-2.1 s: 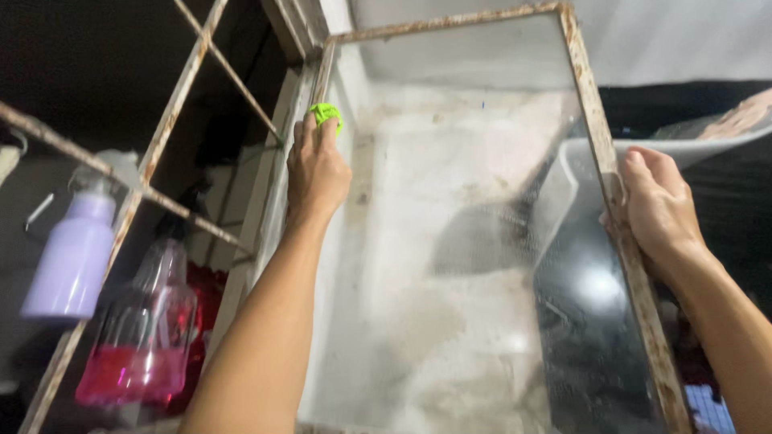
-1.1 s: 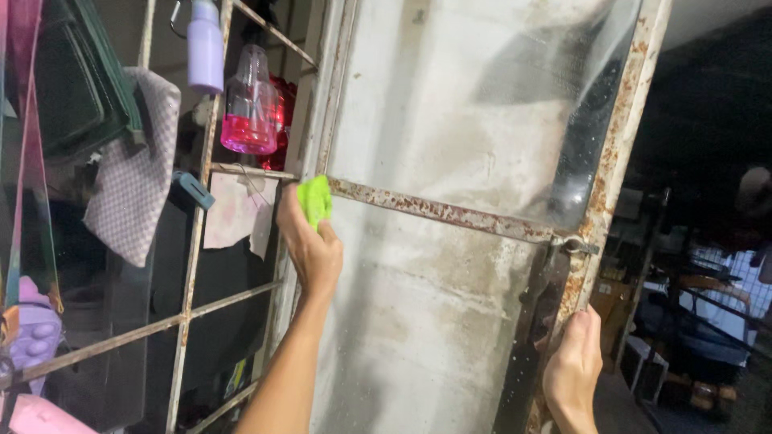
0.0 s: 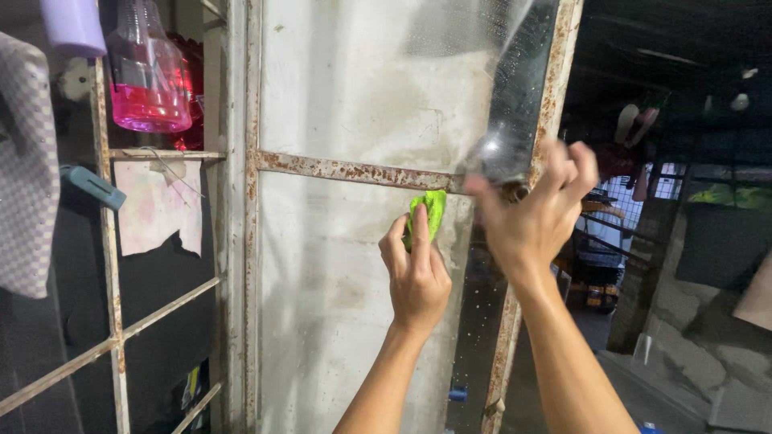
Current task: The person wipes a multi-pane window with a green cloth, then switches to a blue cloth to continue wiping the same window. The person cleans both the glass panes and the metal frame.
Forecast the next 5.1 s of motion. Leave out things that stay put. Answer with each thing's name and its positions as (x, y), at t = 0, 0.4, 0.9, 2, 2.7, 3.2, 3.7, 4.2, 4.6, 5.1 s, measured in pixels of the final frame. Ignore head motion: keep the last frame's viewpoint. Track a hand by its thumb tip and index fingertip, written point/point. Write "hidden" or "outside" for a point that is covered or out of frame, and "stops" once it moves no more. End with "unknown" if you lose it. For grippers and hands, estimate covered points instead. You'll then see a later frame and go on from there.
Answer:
green cloth: (428, 212) (482, 212) (417, 268) (338, 352) (343, 409) outside outside outside outside outside
rusty metal-framed glass window sash: (388, 176) (395, 172) (377, 175) (387, 267) (370, 299) (371, 313) (369, 328) (365, 333) stops
dark metal window latch handle: (492, 181) (495, 158) stops
left hand: (428, 243)/(420, 206) (462, 235)/(464, 207) (409, 298)/(401, 268) (331, 375)/(328, 349) (325, 430)/(329, 399) outside outside outside outside outside
right hand: (463, 186)/(549, 135) (514, 184)/(563, 167) (521, 274)/(513, 246) (512, 377)/(490, 359) (493, 426)/(470, 412) (488, 430)/(473, 417) outside outside outside unknown

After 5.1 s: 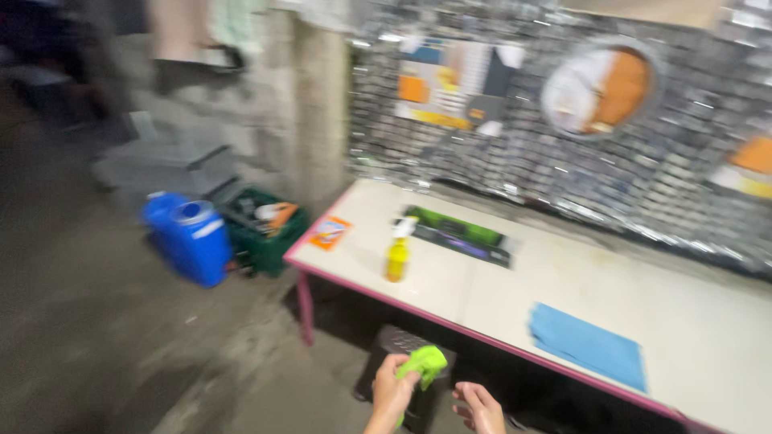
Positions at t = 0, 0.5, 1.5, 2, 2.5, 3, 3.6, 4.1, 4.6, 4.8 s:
green cloth: (423, 364) (481, 334) (479, 317) (479, 317) hidden hidden hidden hidden hidden hidden
blue cloth: (587, 345) (587, 345) (652, 324) (537, 329) outside outside outside hidden hidden hidden
left hand: (414, 376)/(407, 361) (491, 332)/(473, 315) (573, 335)/(576, 329) (464, 326)/(465, 333) outside outside outside unknown
right hand: (464, 379)/(455, 382) (565, 387)/(559, 387) (610, 357)/(616, 350) (527, 332)/(523, 330) (362, 430)/outside outside outside unknown

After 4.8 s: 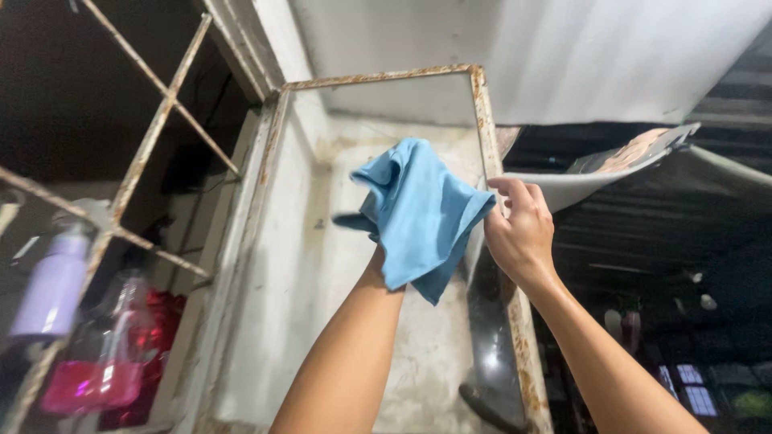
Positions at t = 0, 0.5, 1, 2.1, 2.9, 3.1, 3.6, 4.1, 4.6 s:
blue cloth: (419, 215) (456, 168) (271, 169) (287, 237) (302, 172) (384, 140) (337, 194) (311, 192) (306, 172)
rusty metal-framed glass window sash: (380, 313) (360, 272) (382, 264) (378, 304) (375, 274) (366, 268) (387, 267) (382, 268) (388, 262)
left hand: (441, 177)/(427, 161) (470, 159)/(454, 139) (441, 170)/(423, 147) (314, 200)/(304, 184) (337, 170)/(331, 163) (384, 152)/(379, 147) (356, 188)/(349, 183) (318, 157)/(307, 158) (319, 156)/(296, 136)
right hand: (491, 199)/(495, 182) (486, 179)/(500, 163) (487, 175)/(499, 161) (480, 237)/(497, 224) (490, 198)/(515, 183) (499, 195)/(511, 180) (518, 198)/(513, 192) (481, 214)/(504, 182) (492, 206)/(506, 185)

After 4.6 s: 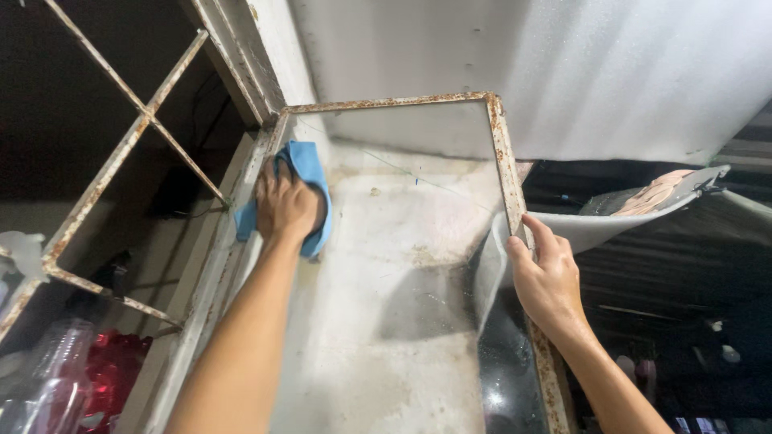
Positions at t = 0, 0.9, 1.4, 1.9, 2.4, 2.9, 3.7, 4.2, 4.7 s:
blue cloth: (296, 193) (290, 192) (395, 250) (459, 321) (201, 359) (479, 387) (198, 380) outside outside
rusty metal-framed glass window sash: (386, 301) (388, 307) (360, 388) outside outside outside outside outside outside
left hand: (311, 174)/(288, 153) (296, 184)/(294, 188) (389, 256)/(395, 232) (470, 329)/(477, 312) (243, 386)/(231, 360) (539, 403)/(512, 352) (251, 356)/(245, 349) outside/(526, 418) outside
right hand: (512, 239)/(526, 215) (530, 252)/(554, 216) (542, 283)/(555, 257) outside/(541, 342) outside/(547, 376) outside/(589, 417) outside outside outside

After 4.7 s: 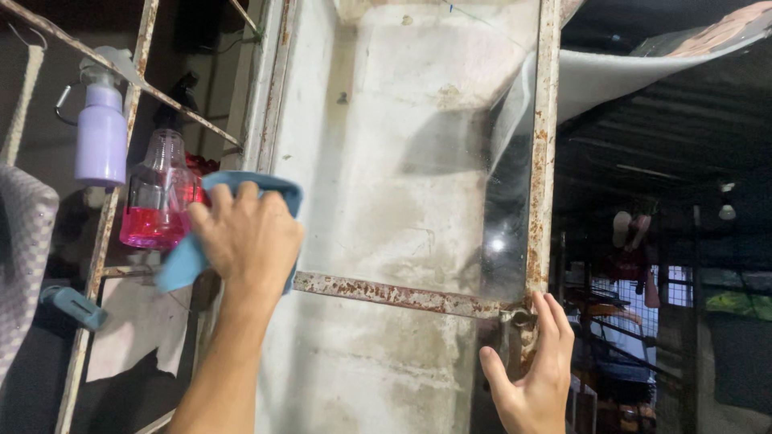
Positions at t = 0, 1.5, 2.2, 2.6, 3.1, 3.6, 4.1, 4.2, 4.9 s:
blue cloth: (235, 223) (297, 200) (467, 213) (255, 325) (457, 404) (476, 430) outside outside outside
rusty metal-framed glass window sash: (398, 295) (397, 298) (389, 299) (399, 305) (403, 317) (385, 331) (366, 335) (358, 335) outside
dark metal window latch handle: (509, 340) (509, 340) (509, 340) (509, 340) (509, 340) (483, 296) (478, 300) (478, 300) hidden
left hand: (276, 215)/(272, 207) (337, 207)/(333, 175) (453, 234)/(466, 227) (273, 316)/(260, 281) (455, 423)/(461, 387) outside/(478, 411) outside/(342, 430) outside outside
right hand: (486, 348)/(541, 293) (491, 359)/(552, 311) (497, 366)/(553, 320) (501, 371)/(557, 325) (493, 394)/(542, 326) (472, 312)/(545, 279) (528, 423)/(520, 382) outside/(515, 391) outside

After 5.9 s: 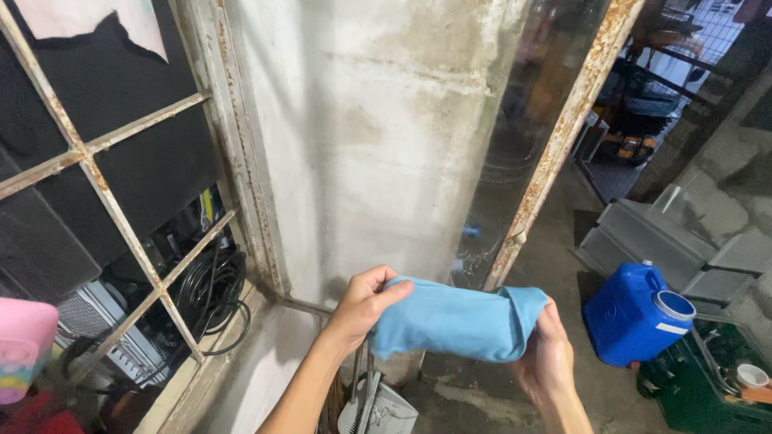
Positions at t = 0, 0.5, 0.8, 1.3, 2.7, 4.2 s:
blue cloth: (456, 322) (434, 380) (401, 367) (402, 327) (456, 166) (369, 317)
rusty metal-framed glass window sash: (404, 145) (404, 145) (404, 145) (404, 145) (403, 130) (372, 166)
left hand: (409, 288)/(403, 294) (407, 332)/(389, 314) (418, 333)/(410, 313) (402, 317)/(391, 292) (483, 203)/(483, 148) (399, 308)/(366, 313)
right hand: (538, 302)/(523, 294) (469, 340)/(489, 319) (424, 369)/(427, 342) (415, 300)/(405, 302) (566, 222)/(540, 193) (497, 261)/(486, 246)

